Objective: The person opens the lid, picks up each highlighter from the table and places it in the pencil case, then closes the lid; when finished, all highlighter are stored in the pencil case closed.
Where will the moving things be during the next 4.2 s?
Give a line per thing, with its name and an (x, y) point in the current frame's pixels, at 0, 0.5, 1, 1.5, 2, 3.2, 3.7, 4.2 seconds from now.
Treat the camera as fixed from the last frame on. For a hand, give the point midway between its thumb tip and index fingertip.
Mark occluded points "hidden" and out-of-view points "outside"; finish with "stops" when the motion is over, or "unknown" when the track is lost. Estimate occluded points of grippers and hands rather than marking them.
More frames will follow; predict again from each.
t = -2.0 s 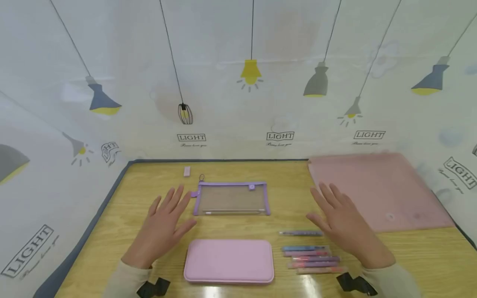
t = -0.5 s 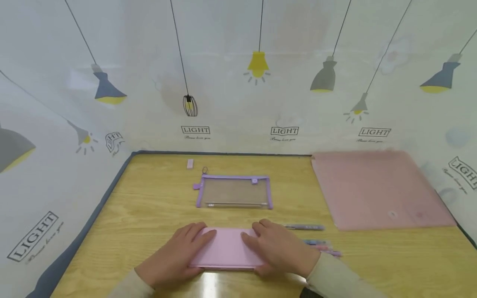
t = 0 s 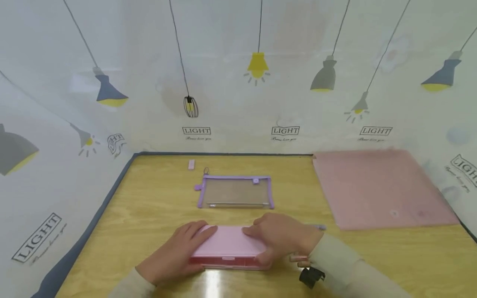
pink hard pencil case: (229, 248) (230, 250) (230, 249) (230, 247) (230, 246) (232, 235) stops
slim grey-blue pen: (320, 227) (308, 225) (300, 225) (298, 230) (240, 252) (234, 247) (235, 247) (238, 247)
left hand: (214, 241) (204, 225) (203, 220) (204, 214) (205, 215) (204, 209) stops
right hand: (250, 240) (267, 219) (302, 221) (301, 229) (249, 248) (240, 242) (240, 241) (267, 228)

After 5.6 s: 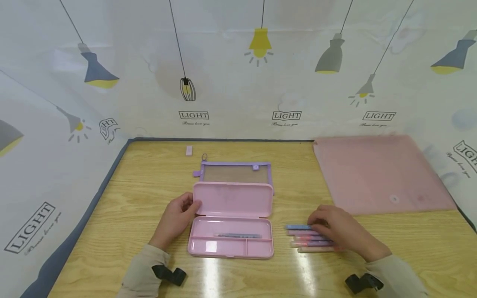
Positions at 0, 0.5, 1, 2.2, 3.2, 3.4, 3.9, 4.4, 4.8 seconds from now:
blue highlighter: (305, 227) (301, 222) (272, 221) (233, 229) (235, 223) stops
right hand: (306, 222) (302, 219) (276, 218) (239, 224) (291, 217) (302, 219) (310, 225) stops

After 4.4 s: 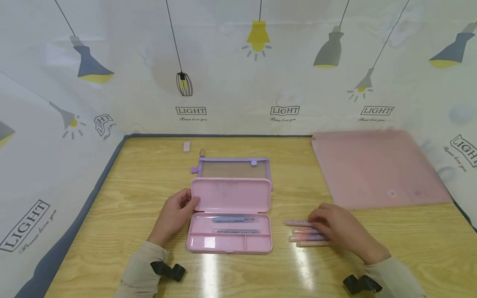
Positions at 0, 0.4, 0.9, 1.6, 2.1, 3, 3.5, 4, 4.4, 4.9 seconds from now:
lilac and pink highlighter: (305, 223) (304, 220) (279, 215) (237, 223) (232, 224) stops
right hand: (306, 220) (306, 218) (285, 213) (244, 219) (239, 222) (261, 215) (292, 214) (315, 221) stops

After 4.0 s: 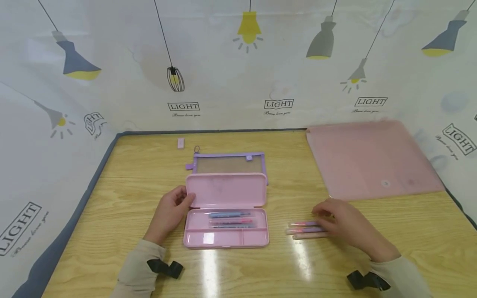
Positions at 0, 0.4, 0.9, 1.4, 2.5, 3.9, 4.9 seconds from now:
pink-purple gradient highlighter: (309, 223) (311, 224) (310, 222) (300, 217) (222, 231) (216, 238) (216, 238)
right hand: (310, 214) (312, 218) (311, 218) (301, 214) (233, 224) (238, 223) (302, 218)

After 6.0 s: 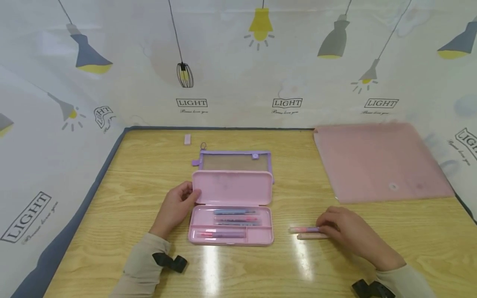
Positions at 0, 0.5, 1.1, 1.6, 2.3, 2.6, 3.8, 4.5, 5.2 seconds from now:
pink-purple gradient highlighter: (310, 230) (293, 223) (242, 224) (225, 228) (219, 230) (219, 232) (223, 234) stops
right hand: (314, 224) (297, 219) (256, 218) (236, 220) (226, 222) (227, 222) (275, 216) (313, 222) (321, 229)

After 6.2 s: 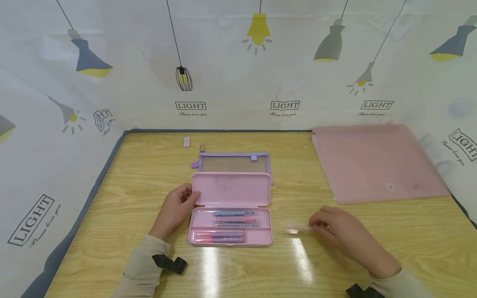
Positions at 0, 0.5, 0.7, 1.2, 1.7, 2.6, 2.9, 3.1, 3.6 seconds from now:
peach highlighter: (309, 228) (268, 216) (253, 217) (234, 215) stops
right hand: (307, 224) (272, 213) (259, 213) (240, 211) (238, 212) (260, 182) (262, 173) (261, 173) (260, 180)

